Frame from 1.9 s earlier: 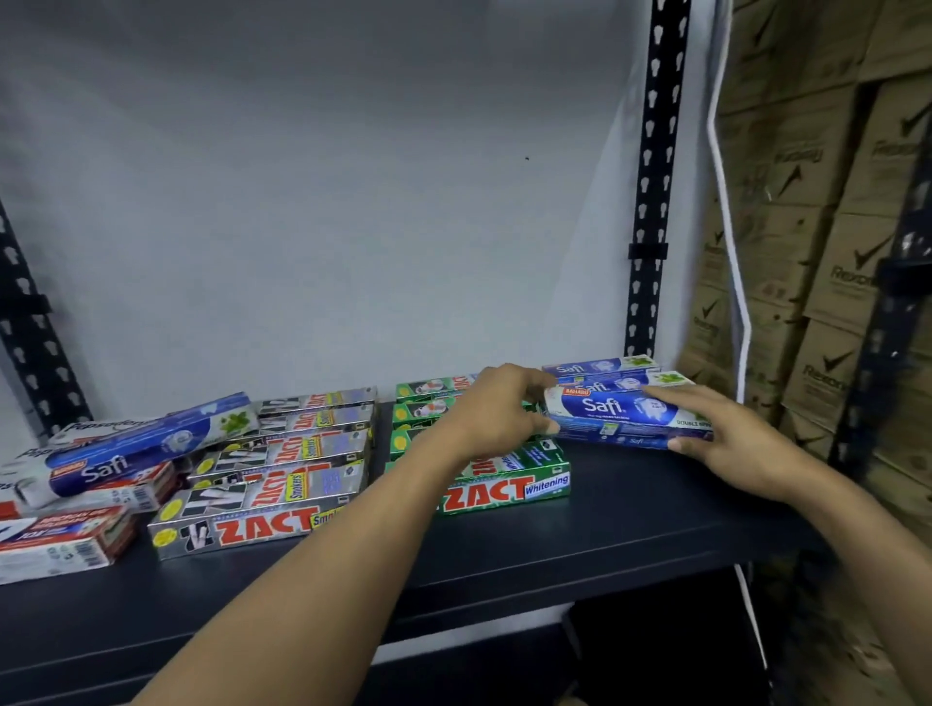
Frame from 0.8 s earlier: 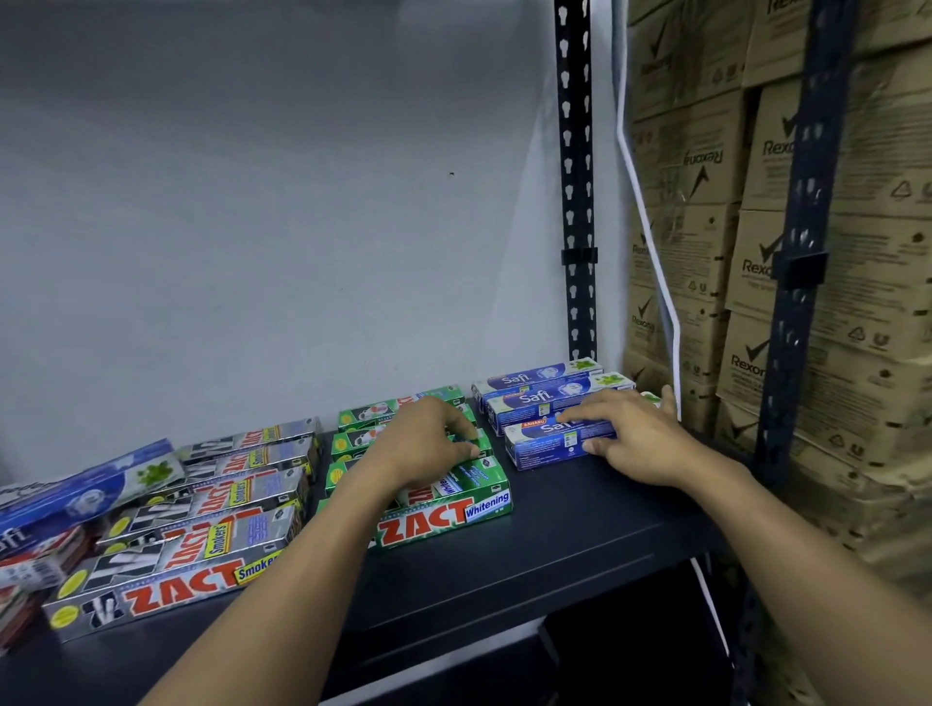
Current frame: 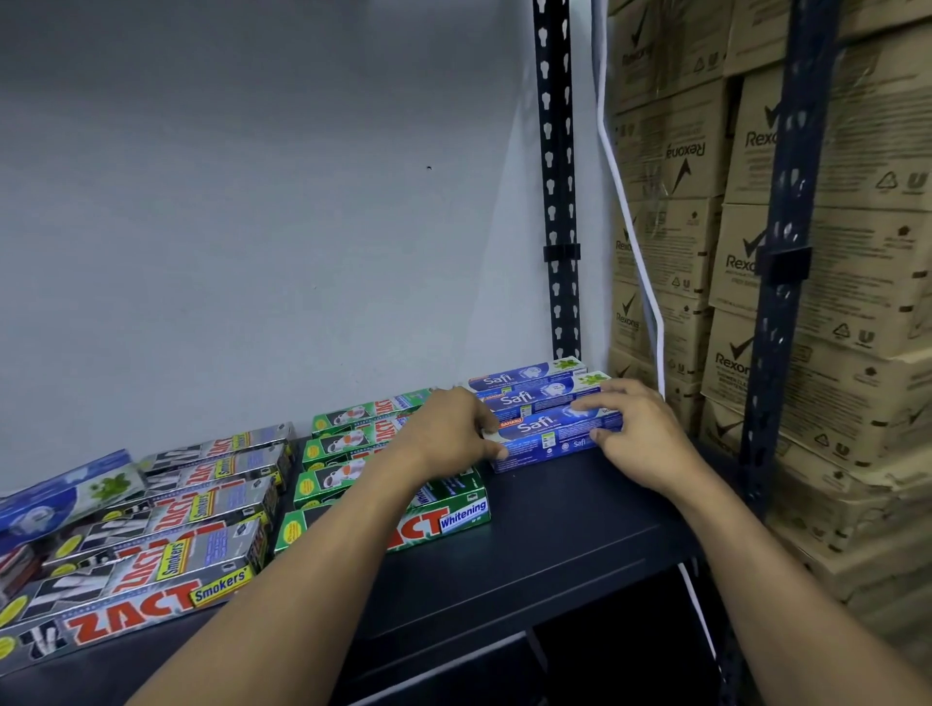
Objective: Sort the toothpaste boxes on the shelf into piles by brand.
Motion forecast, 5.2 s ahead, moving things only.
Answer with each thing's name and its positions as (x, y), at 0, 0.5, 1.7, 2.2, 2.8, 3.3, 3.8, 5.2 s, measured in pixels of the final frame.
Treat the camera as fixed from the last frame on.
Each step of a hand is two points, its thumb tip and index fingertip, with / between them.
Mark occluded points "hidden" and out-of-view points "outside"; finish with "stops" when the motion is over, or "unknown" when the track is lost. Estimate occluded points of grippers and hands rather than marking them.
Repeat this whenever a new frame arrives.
blue Safi toothpaste box: (32, 509) (32, 509) (40, 519) (36, 524) (225, 452) (399, 415) (484, 417) (512, 416)
left hand: (508, 451)/(495, 433) (490, 451)/(483, 419) outside outside (114, 481)/(109, 446) (323, 418)/(328, 394) (414, 428)/(417, 393) (434, 450)/(429, 391)
right hand: (592, 431)/(573, 402) (590, 430)/(572, 400) (44, 519)/(12, 484) (45, 515)/(11, 478) (245, 443)/(222, 408) (420, 427)/(409, 386) (514, 441)/(508, 399) (571, 425)/(561, 371)

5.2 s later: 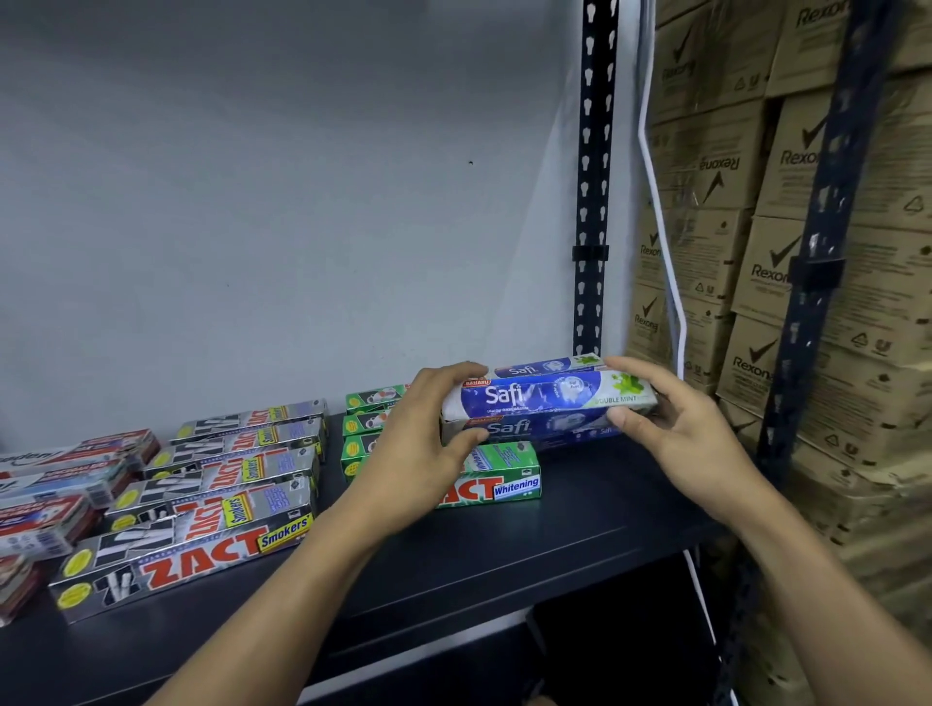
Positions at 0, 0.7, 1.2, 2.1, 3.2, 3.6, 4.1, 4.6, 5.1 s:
blue Safi toothpaste box: (546, 403) (585, 442) (614, 431) (617, 446) (622, 444) (628, 444) (637, 436) stops
green Zact Whitening toothpaste box: (454, 479) (454, 479) (454, 479) (454, 479) (454, 479) (454, 479) (437, 484) (436, 491) (442, 492)
left hand: (485, 426)/(484, 371) (547, 449)/(518, 386) (479, 476)/(485, 449) (570, 460)/(559, 437) (509, 489)/(497, 449) (508, 489)/(498, 448) (395, 514)/(396, 472) (373, 522)/(392, 488) (351, 457)/(354, 435)
right hand: (611, 411)/(606, 360) (605, 470)/(587, 385) (650, 454)/(605, 400) (663, 448)/(634, 417) (613, 462)/(591, 436) (619, 462)/(597, 434) (508, 478)/(493, 441) (499, 487)/(485, 462) (489, 429)/(472, 418)

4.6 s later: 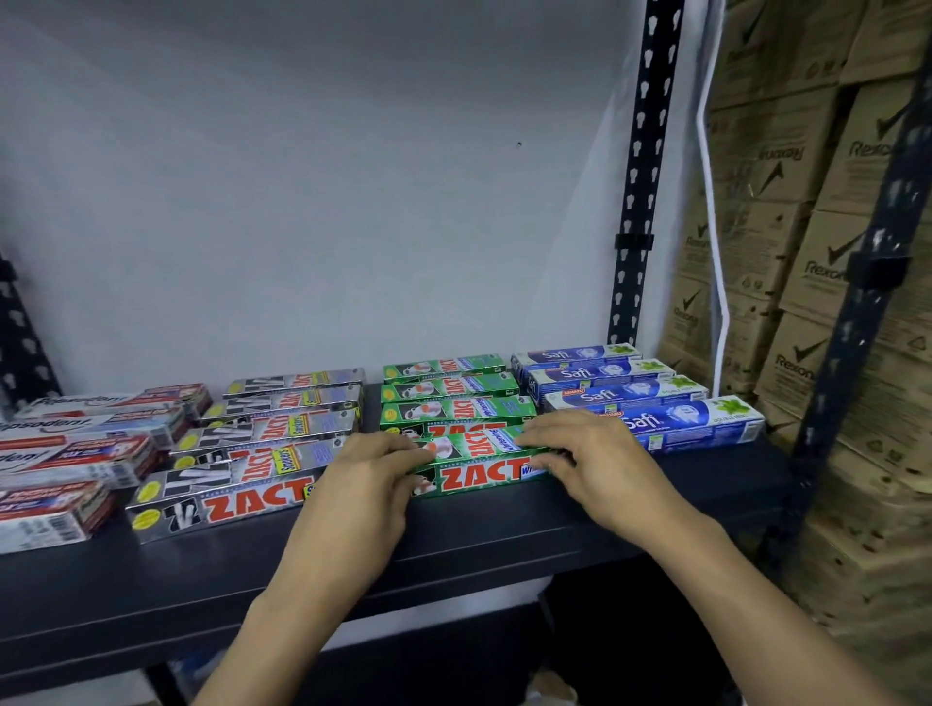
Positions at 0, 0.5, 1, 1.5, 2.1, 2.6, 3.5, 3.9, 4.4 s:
left hand: (411, 482)/(430, 452) (391, 421)/(394, 401) (387, 433)/(396, 421) (400, 483)/(392, 441) (295, 488)/(293, 454) (207, 510)/(227, 467) (200, 449)/(220, 422) (194, 457)/(215, 436) (164, 519)/(182, 470)
right hand: (531, 461)/(519, 436) (524, 406)/(508, 394) (523, 415)/(505, 403) (540, 465)/(516, 441) (454, 452)/(438, 424) (323, 473)/(305, 460) (334, 422)/(323, 409) (335, 436)/(323, 427) (299, 499)/(284, 471)

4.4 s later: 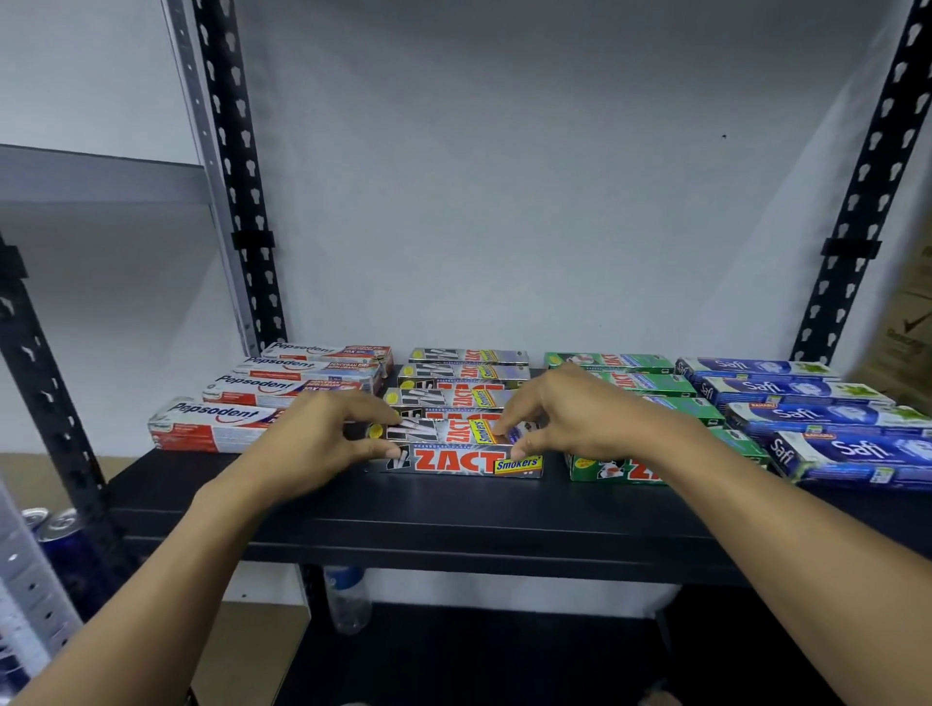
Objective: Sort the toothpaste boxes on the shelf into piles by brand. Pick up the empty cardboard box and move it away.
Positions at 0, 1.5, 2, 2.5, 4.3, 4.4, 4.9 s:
silver Zact Smokers toothpaste box: (454, 447) (452, 446) (453, 448) (456, 448) hidden hidden (485, 484)
left hand: (399, 452)/(407, 415) (300, 443)/(309, 403) (414, 454)/(428, 427) (410, 460)/(427, 430) outside outside outside
right hand: (507, 457)/(488, 431) (448, 454)/(425, 420) (538, 462)/(523, 431) (606, 468)/(591, 434) outside outside outside

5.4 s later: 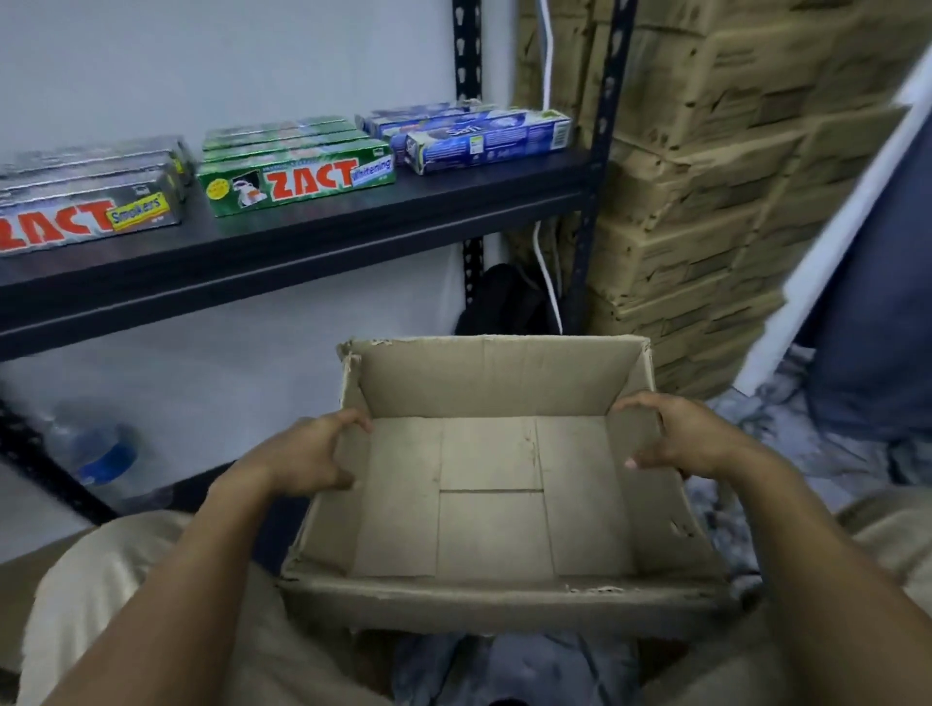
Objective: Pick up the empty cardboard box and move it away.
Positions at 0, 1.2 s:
empty open cardboard box: (495, 485) (792, 516)
left hand: (355, 484)/(373, 428) (663, 427)/(701, 401)
right hand: (625, 468)/(611, 412) outside

